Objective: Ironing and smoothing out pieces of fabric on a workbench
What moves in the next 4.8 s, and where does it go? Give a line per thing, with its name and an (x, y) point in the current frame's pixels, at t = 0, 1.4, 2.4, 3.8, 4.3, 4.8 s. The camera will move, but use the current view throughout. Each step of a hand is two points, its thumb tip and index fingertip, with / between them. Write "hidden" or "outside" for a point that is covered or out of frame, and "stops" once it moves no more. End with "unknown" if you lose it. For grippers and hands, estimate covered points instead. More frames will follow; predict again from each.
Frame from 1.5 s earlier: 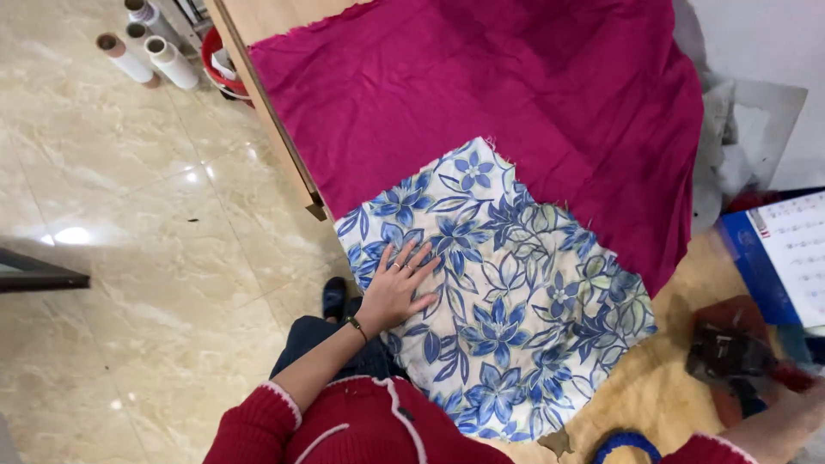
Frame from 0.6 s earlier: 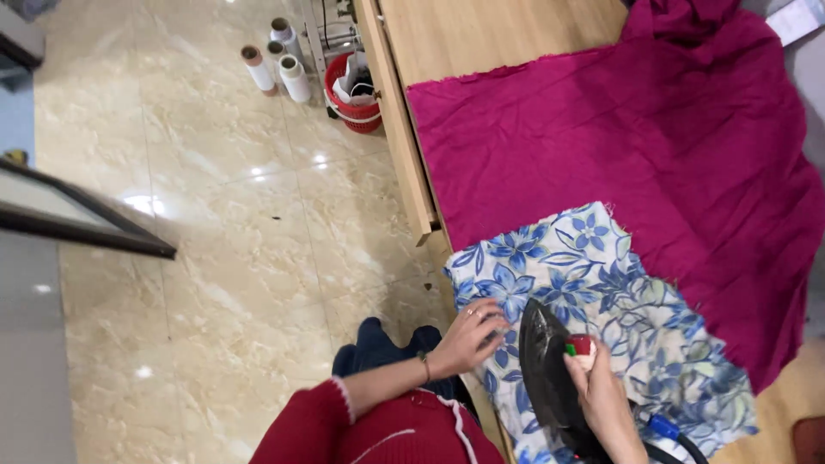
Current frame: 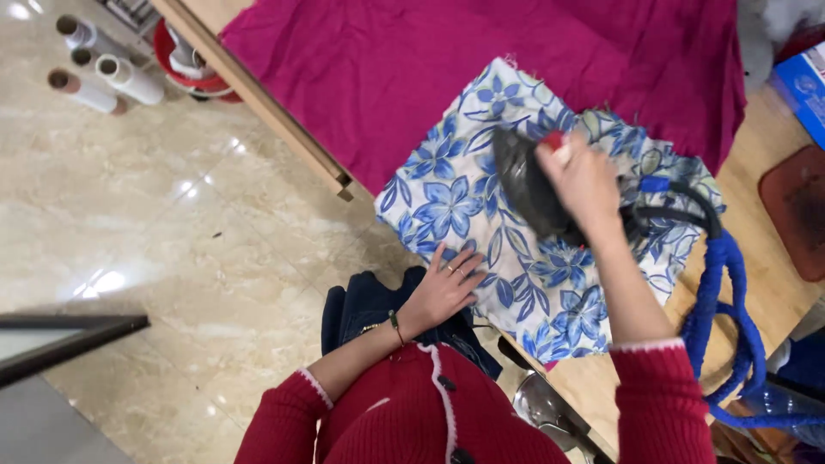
black steam iron with red handle: (541, 187) (484, 205) (540, 148) (494, 221) (534, 149) (556, 219)
left hand: (481, 297)/(485, 273) (410, 271)/(410, 261) (473, 251)/(468, 215) (409, 275)/(410, 251) (398, 280)/(403, 259) (446, 245)/(451, 220)
right hand: (535, 149)/(564, 153) (456, 183)/(490, 165) (525, 104)/(560, 101) (475, 189)/(518, 187) (526, 100)/(560, 106) (540, 200)/(579, 203)

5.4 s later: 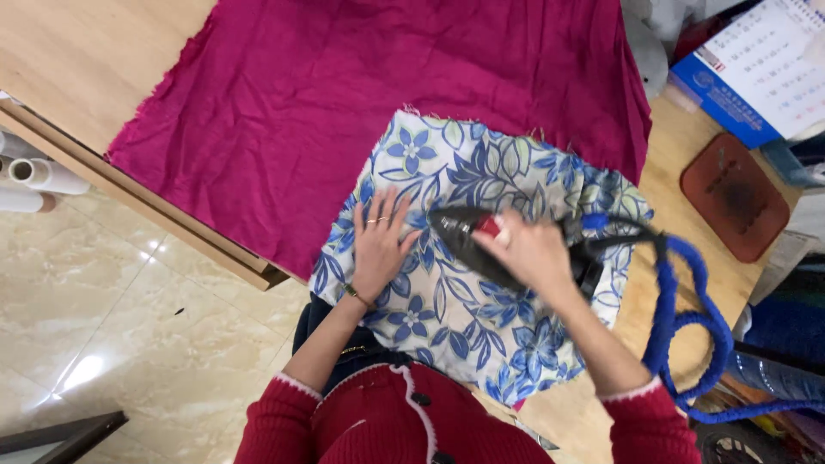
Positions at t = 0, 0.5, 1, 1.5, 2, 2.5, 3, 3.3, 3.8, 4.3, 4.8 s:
black steam iron with red handle: (496, 246) (486, 194) (453, 260) (468, 262) (463, 254) (486, 158) (427, 247) (466, 170) (395, 281) (409, 222) (430, 238)
large magenta fabric: (387, 103) (387, 103) (411, 96) (408, 79) (396, 68) (383, 90) (374, 88) (372, 91) (349, 94) (332, 108) (332, 108)
left hand: (423, 232)/(410, 196) (358, 166)/(347, 136) (438, 86)/(441, 61) (387, 47)/(387, 25) (386, 147)/(388, 100) (374, 245)/(377, 201) (271, 200)/(249, 165) (195, 156)/(154, 130) (175, 158)/(141, 131) (139, 149)/(124, 125) (139, 148)/(120, 127)
right hand: (472, 239)/(503, 222) (470, 163)/(508, 164) (433, 258)/(468, 242) (509, 65)/(480, 32) (459, 262)/(482, 231) (478, 120)/(514, 127) (411, 248)/(443, 238) (457, 141)/(494, 138) (372, 296)/(404, 278) (392, 212)/(434, 198) (416, 230)/(457, 220)

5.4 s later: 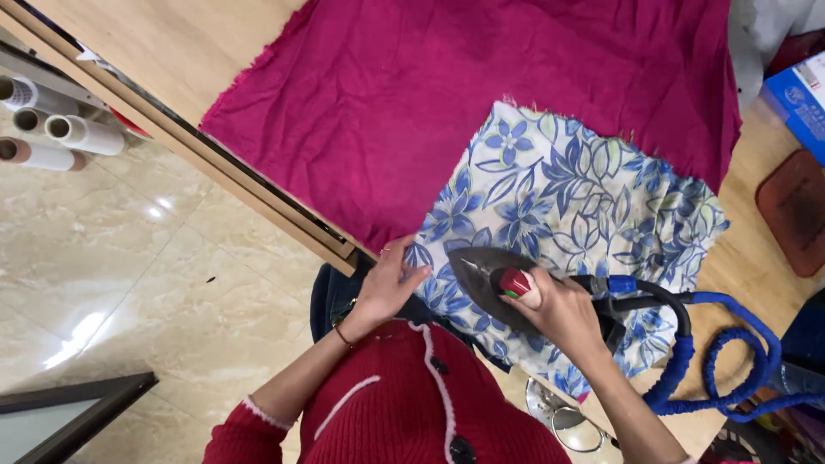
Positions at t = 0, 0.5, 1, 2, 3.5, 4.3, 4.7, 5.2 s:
black steam iron with red handle: (513, 291) (570, 314) (571, 295) outside outside (599, 439) (471, 229) (429, 162)
white and blue floral fabric: (565, 238) (570, 232) (468, 222) (475, 178) (504, 166) (498, 206) (491, 200) (491, 200)
left hand: (431, 272)/(417, 238) (436, 231)/(442, 238) (284, 189)/(275, 179) (507, 191)/(526, 174) (506, 123)/(531, 114) (527, 278)/(541, 260) (357, 201)/(344, 168) (338, 194)/(326, 161)
right hand: (507, 299)/(532, 283) (575, 312)/(607, 286) (572, 292)/(611, 279) outside outside (609, 449)/(646, 433) (466, 236)/(507, 200) (413, 151)/(451, 136)

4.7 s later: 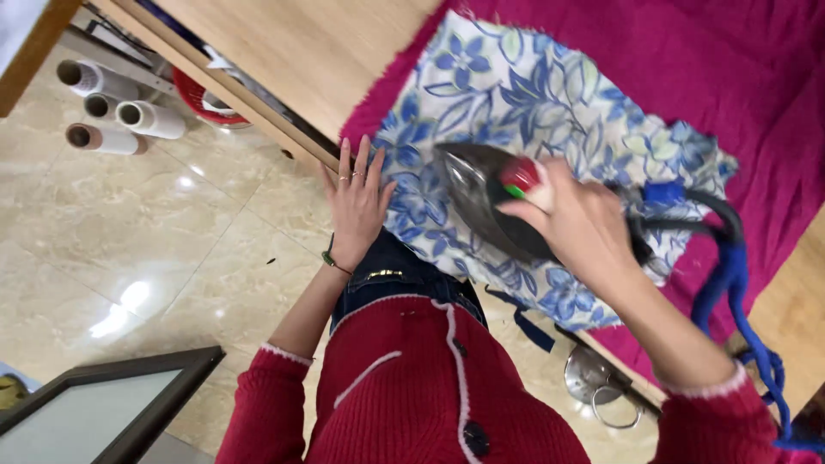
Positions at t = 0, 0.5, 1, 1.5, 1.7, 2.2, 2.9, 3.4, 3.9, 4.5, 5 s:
black steam iron with red handle: (509, 204) (464, 138) (480, 169) (515, 86) (467, 140) (447, 154) (482, 98) (556, 72) (526, 89) (416, 150) (401, 163)
left hand: (397, 181)/(384, 149) (379, 174)/(366, 144) (434, 107)/(444, 78) (430, 33)/outside (425, 29)/(428, 0) (320, 47)/(324, 16) (314, 39)/(311, 13) (399, 46)/(392, 18) (409, 60)/(402, 24) (347, 7)/outside outside
right hand: (504, 211)/(545, 173) (450, 130)/(487, 111) (466, 164)/(499, 149) (502, 50)/(539, 35) (445, 131)/(475, 104) (432, 146)/(460, 127) (468, 72)/(508, 72) (552, 31)/(592, 35) (514, 61)/(557, 57) (394, 141)/(430, 129) (373, 155)/(408, 148)

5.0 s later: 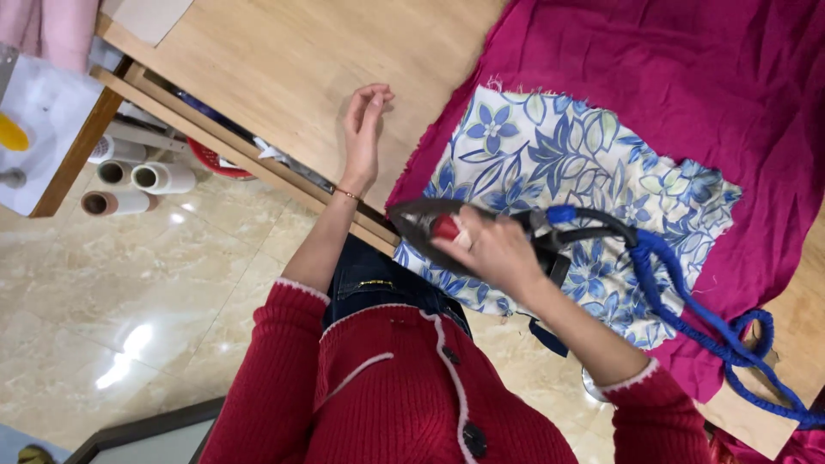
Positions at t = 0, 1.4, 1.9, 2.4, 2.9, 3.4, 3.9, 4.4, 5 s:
black steam iron with red handle: (458, 240) (469, 150) (516, 186) (516, 217) (619, 177) (570, 237) (583, 249) (587, 304) (753, 415)
left hand: (379, 95)/(386, 88) (381, 92)/(390, 86) (382, 95)/(390, 88) (421, 129)/(410, 109) (498, 249)/(502, 200) (494, 260)/(509, 215) (501, 269)/(499, 242) (503, 256)/(495, 256) (532, 257)/(525, 252)
right hand: (435, 238)/(459, 222) (448, 124)/(481, 115) (502, 168)/(540, 167) (508, 210)/(544, 203) (643, 136)/(670, 149) (596, 218)/(620, 228) (602, 262)/(628, 241) (605, 327)/(633, 311) outside

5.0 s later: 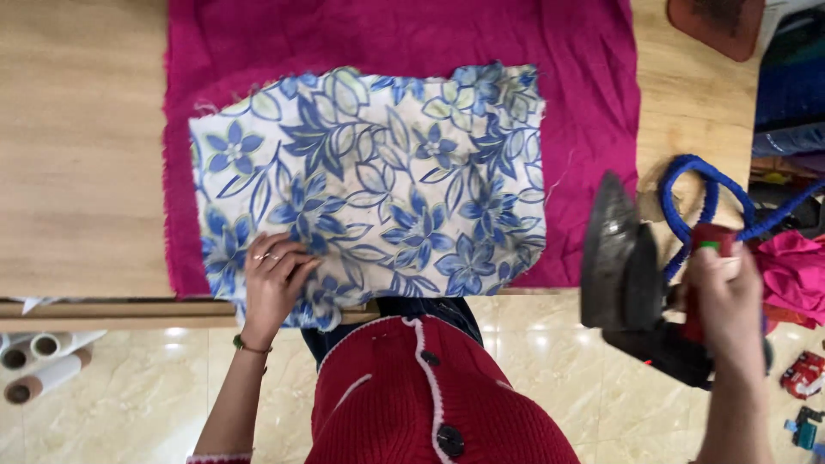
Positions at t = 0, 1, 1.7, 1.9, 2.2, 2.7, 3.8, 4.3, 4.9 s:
black steam iron with red handle: (644, 281) (717, 350) (748, 196) (717, 128) (690, 101) (681, 107) stops
white and blue floral fabric: (371, 191) (371, 191) (371, 191) (371, 191) (368, 195) (316, 186) outside stops
large magenta fabric: (406, 97) (406, 97) (406, 97) (406, 97) (406, 97) (406, 97) (416, 131) (406, 143) (408, 137)
reddish-brown iron rest pad: (715, 22) (696, 21) (667, 105) (657, 119) stops
left hand: (319, 262)/(309, 261) (659, 36)/(650, 31) (657, 177)/(654, 178) (620, 203)/(627, 181) (485, 224)/(476, 213) (262, 164)/(255, 155) (181, 242)/(173, 256) (170, 228)/(181, 230) (215, 188)/(243, 191)
right hand: (705, 251)/(705, 264) (816, 342)/(814, 342) outside/(823, 169) (799, 79)/(792, 95) (743, 54)/(751, 68) (581, 164)/(609, 136) (618, 265)/(622, 270) (490, 217)/(517, 206) (315, 234)/(280, 222)

